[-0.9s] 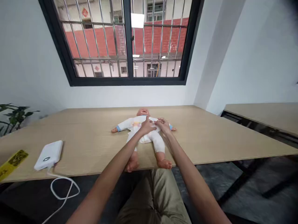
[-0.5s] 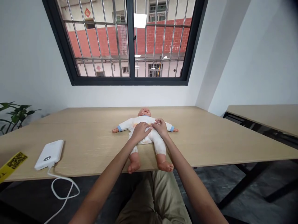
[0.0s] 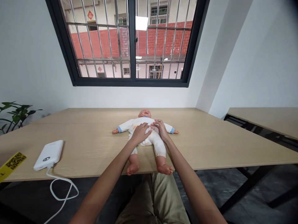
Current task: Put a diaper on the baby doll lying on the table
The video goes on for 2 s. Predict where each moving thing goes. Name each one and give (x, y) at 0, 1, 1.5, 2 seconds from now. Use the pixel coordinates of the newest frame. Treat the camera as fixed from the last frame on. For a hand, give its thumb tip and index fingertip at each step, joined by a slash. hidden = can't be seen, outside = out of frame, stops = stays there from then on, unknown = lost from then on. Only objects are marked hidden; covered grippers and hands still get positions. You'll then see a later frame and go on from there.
left hand: (151, 130)/(151, 128) (134, 126)/(135, 127) (134, 138)/(135, 136) (130, 132)/(131, 130)
right hand: (157, 121)/(156, 121) (159, 123)/(155, 125) (164, 122)/(161, 126) (167, 122)/(162, 126)

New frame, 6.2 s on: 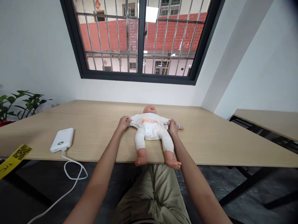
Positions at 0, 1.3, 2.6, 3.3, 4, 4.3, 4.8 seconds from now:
left hand: (131, 121)/(132, 122) (139, 117)/(138, 117) (147, 125)/(149, 125) (148, 125)/(150, 124) (146, 124)/(147, 122) (146, 124)/(148, 121) (152, 122)/(153, 122)
right hand: (169, 117)/(169, 118) (143, 124)/(143, 122) (151, 123)/(149, 120) (165, 121)/(166, 122) (160, 122)/(159, 122) (159, 123)/(157, 122) (159, 123)/(158, 124)

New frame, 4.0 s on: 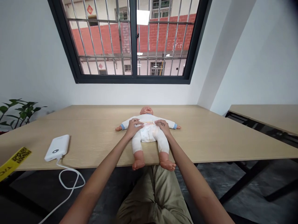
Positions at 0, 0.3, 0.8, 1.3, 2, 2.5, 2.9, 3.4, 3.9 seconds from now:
left hand: (143, 126)/(143, 124) (143, 126)/(144, 123) (148, 123)/(150, 123) (152, 127)/(154, 127) (152, 127)/(153, 126) (147, 122)/(152, 123) (147, 123)/(152, 124) (148, 125)/(150, 123) (143, 126)/(146, 123)

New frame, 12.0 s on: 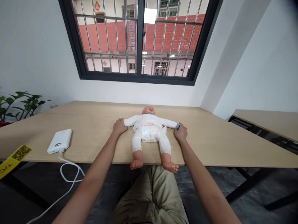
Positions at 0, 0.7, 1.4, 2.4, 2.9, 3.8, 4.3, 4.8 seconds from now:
right hand: (176, 129)/(178, 123) (179, 123)/(179, 126) (178, 124)/(175, 130) (177, 125)/(176, 128) (176, 125)/(173, 131) (168, 128)/(171, 124) (172, 128)/(175, 126) (173, 126)/(176, 120)

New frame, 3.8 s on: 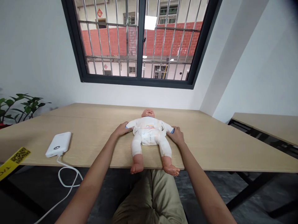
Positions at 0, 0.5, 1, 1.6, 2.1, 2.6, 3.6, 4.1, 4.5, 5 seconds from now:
left hand: (132, 128)/(130, 126) (125, 126)/(128, 123) (129, 125)/(128, 118) (140, 129)/(140, 122) (137, 127)/(138, 122) (129, 125)/(130, 124) (129, 124)/(130, 123) (129, 125)/(131, 123) (131, 125)/(132, 120) (130, 126)/(132, 124)
right hand: (168, 132)/(171, 128) (172, 131)/(175, 129) (173, 130)/(176, 123) (161, 131)/(159, 124) (165, 130)/(164, 123) (168, 128)/(168, 124) (172, 128)/(171, 127) (171, 129)/(170, 126) (170, 127)/(170, 123) (171, 129)/(169, 127)

